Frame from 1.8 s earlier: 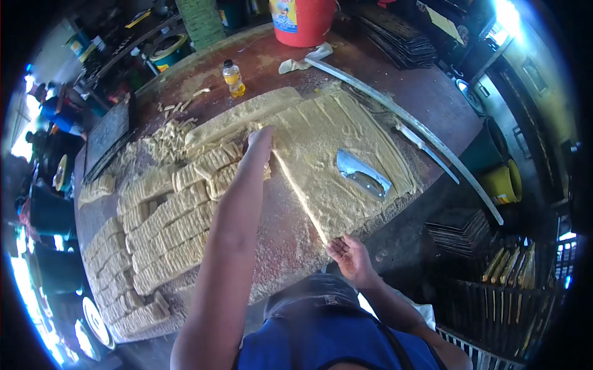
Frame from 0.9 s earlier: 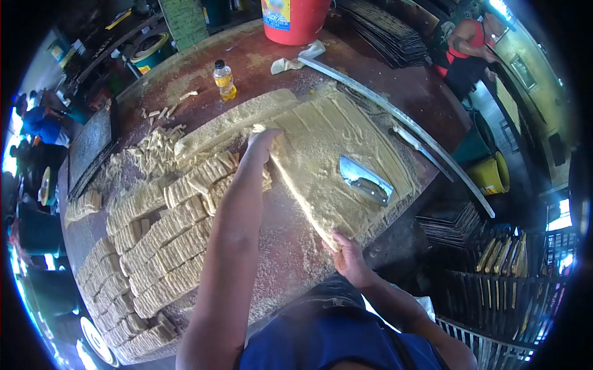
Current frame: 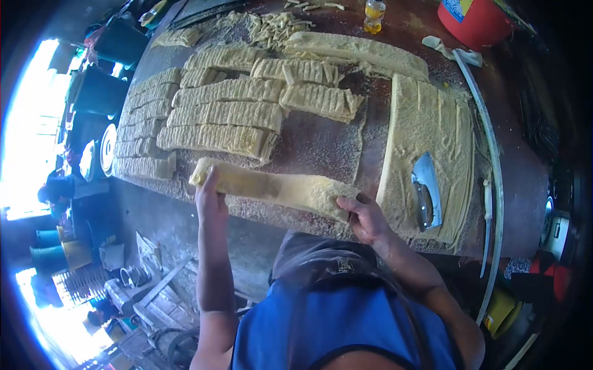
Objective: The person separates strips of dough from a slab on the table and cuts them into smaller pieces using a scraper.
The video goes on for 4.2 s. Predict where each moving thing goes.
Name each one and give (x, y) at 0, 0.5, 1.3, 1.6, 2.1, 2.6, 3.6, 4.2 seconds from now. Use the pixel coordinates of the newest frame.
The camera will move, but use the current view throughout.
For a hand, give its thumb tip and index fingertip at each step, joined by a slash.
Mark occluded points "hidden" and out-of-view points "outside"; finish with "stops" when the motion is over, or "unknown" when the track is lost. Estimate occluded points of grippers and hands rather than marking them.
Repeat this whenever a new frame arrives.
long dough strip: (275, 189) (269, 193) (281, 199) (281, 199) (281, 196) (285, 198) (263, 196) (273, 194)
metal scraper with dark handle: (425, 192) (425, 192) (426, 179) (383, 206) (350, 221) (391, 214) (375, 228) (358, 206)
left hand: (213, 169)/(212, 164) (271, 206)/(272, 171) (333, 225)/(344, 193) (339, 221)/(348, 193) (339, 209)/(341, 203) (357, 208)/(350, 195) (295, 98)/(295, 100) (332, 211)/(337, 199)
right hand: (343, 196)/(336, 187) (331, 218)/(333, 184) (413, 197)/(427, 179) (377, 211)/(390, 195) (342, 234)/(356, 227) (389, 214)/(397, 217) (372, 227)/(377, 229) (354, 217)/(365, 214)

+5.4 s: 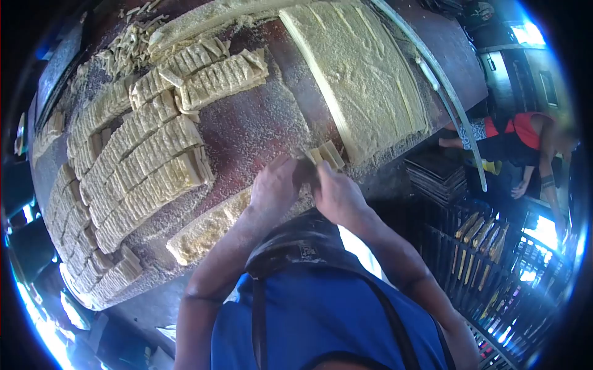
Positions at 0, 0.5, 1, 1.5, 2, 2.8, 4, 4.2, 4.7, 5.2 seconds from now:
metal scraper with dark handle: (309, 170) (298, 175) (288, 178) (280, 182) (275, 186) (274, 193) (254, 209) (255, 211) (247, 203) (253, 209)
left hand: (294, 176)/(294, 168) (290, 184)/(287, 174) (283, 184)/(280, 179) (277, 190)/(274, 180) (271, 191)/(267, 182) (255, 203)/(255, 190) (240, 213)/(239, 197) (242, 215)/(242, 199) (236, 210)/(239, 200) (238, 216)/(237, 203)
right hand: (315, 182)/(321, 169) (305, 187)/(311, 179) (294, 187)/(300, 180) (285, 195)/(293, 187) (283, 205)/(292, 197) (279, 211)/(288, 203) (258, 227)/(268, 218) (255, 232)/(268, 223) (250, 215)/(259, 203) (259, 233)/(268, 221)

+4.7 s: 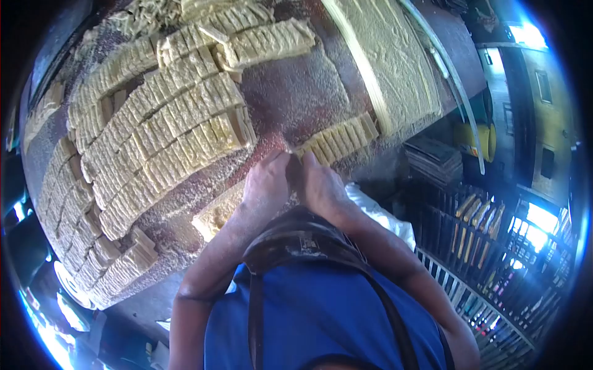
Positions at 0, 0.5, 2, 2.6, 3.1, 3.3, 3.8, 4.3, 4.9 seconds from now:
long dough strip: (295, 165) (294, 170) (283, 173) (279, 174) (275, 177) (276, 178) (274, 176) (270, 181) (266, 183)
metal scraper with dark handle: (296, 166) (313, 169) (279, 184) (267, 183) (272, 193) (268, 190) (257, 191) (246, 196) (243, 200)
left hand: (285, 174)/(289, 163) (288, 180)/(288, 166) (266, 189)/(267, 178) (261, 195)/(257, 187) (252, 196)/(252, 184) (250, 199)/(249, 188) (247, 206)/(245, 193) (238, 212)/(240, 196) (230, 214)/(231, 202)
right hand: (300, 179)/(308, 167) (319, 194)/(328, 181) (283, 199)/(294, 188) (273, 201)/(281, 191) (269, 211)/(278, 197) (270, 201)/(280, 188) (258, 207)/(269, 193) (250, 212)/(261, 197) (244, 215)/(254, 201)

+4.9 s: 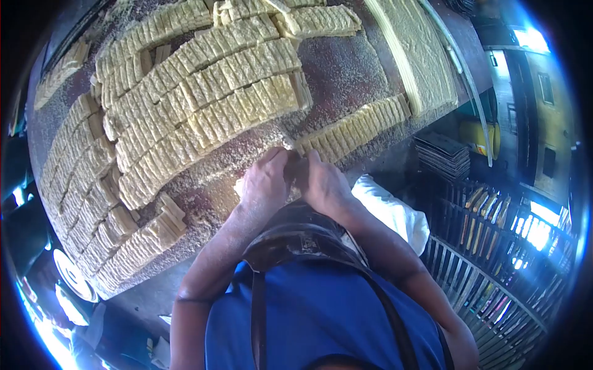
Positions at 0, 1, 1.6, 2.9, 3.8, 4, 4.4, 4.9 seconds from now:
long dough strip: (327, 142) (328, 142) (325, 146) (312, 155) (309, 157) (310, 155) (307, 158) (305, 157)
metal scraper with dark handle: (299, 159) (299, 165) (289, 170) (276, 185) (268, 208) (256, 188) (257, 208) (247, 185)
left hand: (286, 173)/(288, 161) (279, 180)/(280, 161) (272, 182)/(273, 170) (251, 195)/(252, 178) (245, 194)/(244, 178) (246, 195)/(244, 182) (240, 198)/(238, 183) (236, 195)/(235, 183)
right hand: (301, 174)/(310, 162) (303, 186)/(313, 173) (291, 187)/(300, 176) (279, 209)/(291, 196) (267, 229)/(282, 218) (255, 212)/(267, 200) (256, 228)/(271, 216) (249, 207)/(262, 198)

